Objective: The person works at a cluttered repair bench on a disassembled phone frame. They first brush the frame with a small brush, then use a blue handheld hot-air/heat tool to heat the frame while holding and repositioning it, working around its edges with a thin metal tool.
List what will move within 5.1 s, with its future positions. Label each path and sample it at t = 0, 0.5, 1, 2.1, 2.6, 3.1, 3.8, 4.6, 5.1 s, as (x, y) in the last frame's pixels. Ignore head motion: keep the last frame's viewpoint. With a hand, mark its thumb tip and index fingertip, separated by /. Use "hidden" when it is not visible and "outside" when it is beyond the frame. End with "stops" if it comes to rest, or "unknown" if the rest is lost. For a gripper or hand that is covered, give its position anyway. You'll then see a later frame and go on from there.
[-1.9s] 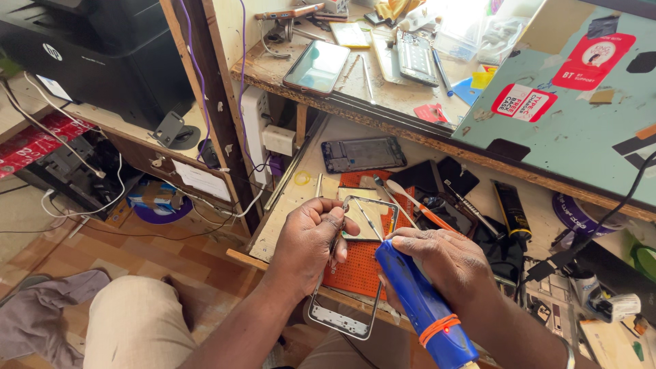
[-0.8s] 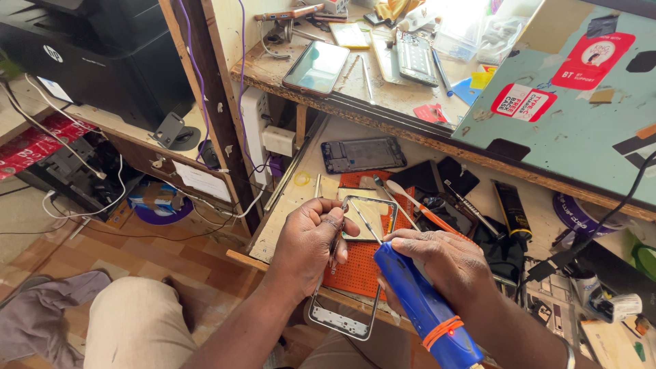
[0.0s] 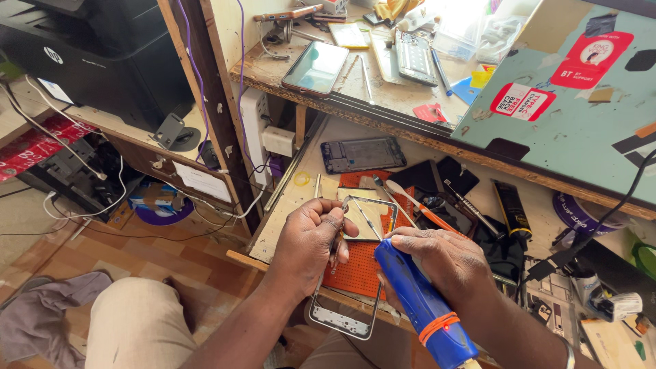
silver phone frame: (354, 266) (354, 268) (353, 265) (353, 265) (354, 266) (354, 265) (354, 267) (355, 268) (359, 284)
blue corded handheld tool with orange band: (421, 299) (422, 300) (429, 299) (425, 300) (425, 300) (427, 300) (426, 301) (426, 300) (436, 280)
left hand: (339, 209)/(348, 206) (339, 209)/(347, 208) (337, 209)/(347, 207) (337, 209)/(347, 207) (338, 209)/(348, 207) (337, 209)/(346, 207) (338, 208)/(348, 207) (345, 214)/(354, 210) (357, 249)/(363, 203)
right hand: (380, 281)/(396, 242) (380, 284)/(394, 242) (386, 278)/(401, 238) (381, 284)/(398, 242) (383, 283)/(400, 241) (385, 280)/(400, 242) (381, 281)/(398, 241) (385, 283)/(398, 243) (396, 258)/(417, 219)

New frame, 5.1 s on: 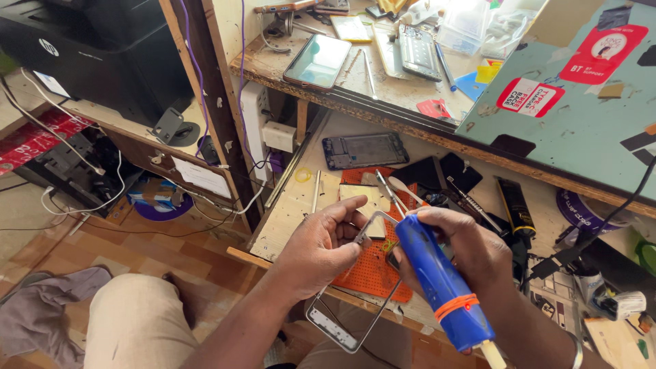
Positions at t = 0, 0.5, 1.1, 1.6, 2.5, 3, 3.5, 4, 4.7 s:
silver phone frame: (361, 282) (373, 277) (379, 254) (370, 240) stops
blue corded handheld tool with orange band: (440, 279) (445, 250) (467, 249) (459, 291) (453, 291) stops
left hand: (359, 246)/(365, 200) (364, 243)/(364, 197) (361, 226)/(368, 218) (354, 216)/(359, 209) stops
right hand: (399, 256)/(421, 216) (406, 232)/(434, 192) (417, 219)/(466, 188) (400, 269)/(424, 230) (396, 273)/(418, 232) (397, 272)/(419, 233) (394, 272)/(418, 230) stops

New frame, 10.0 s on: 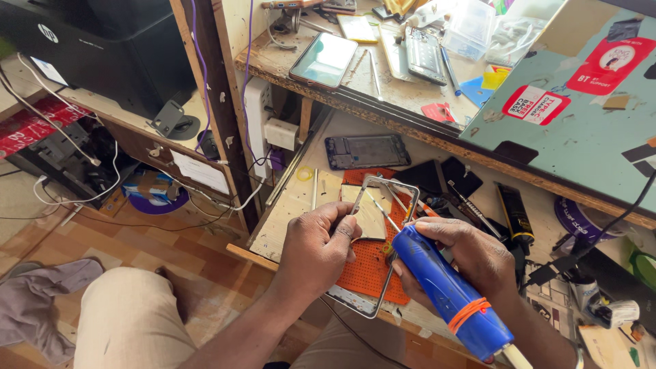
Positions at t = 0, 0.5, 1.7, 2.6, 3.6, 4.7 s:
blue corded handheld tool with orange band: (449, 288) (449, 288) (455, 290) (454, 288) (468, 278) (503, 257)
right hand: (397, 265)/(420, 226) (400, 265)/(421, 227) (399, 264)/(424, 224) (399, 265)/(424, 224) (413, 245)/(449, 213) (438, 237)/(465, 208)

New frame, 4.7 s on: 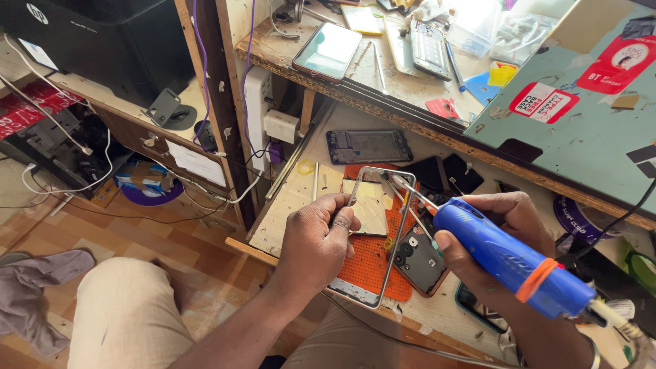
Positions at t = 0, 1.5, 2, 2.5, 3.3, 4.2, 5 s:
silver phone frame: (371, 237) (416, 263) (418, 253) (406, 244) stops
blue corded handheld tool with orange band: (506, 255) (460, 209) (487, 205) (461, 288) (453, 291) (454, 290) (459, 287)
left hand: (349, 210)/(358, 202) (366, 212)/(358, 198) (362, 215)/(361, 220) (347, 202)/(357, 199) (343, 200)/(353, 198) stops
right hand: (441, 234)/(469, 205) (418, 221)/(415, 198) (437, 202)/(450, 180) (400, 262)/(428, 224) (396, 266)/(419, 229) (393, 266)/(418, 226) (400, 263)/(425, 224)

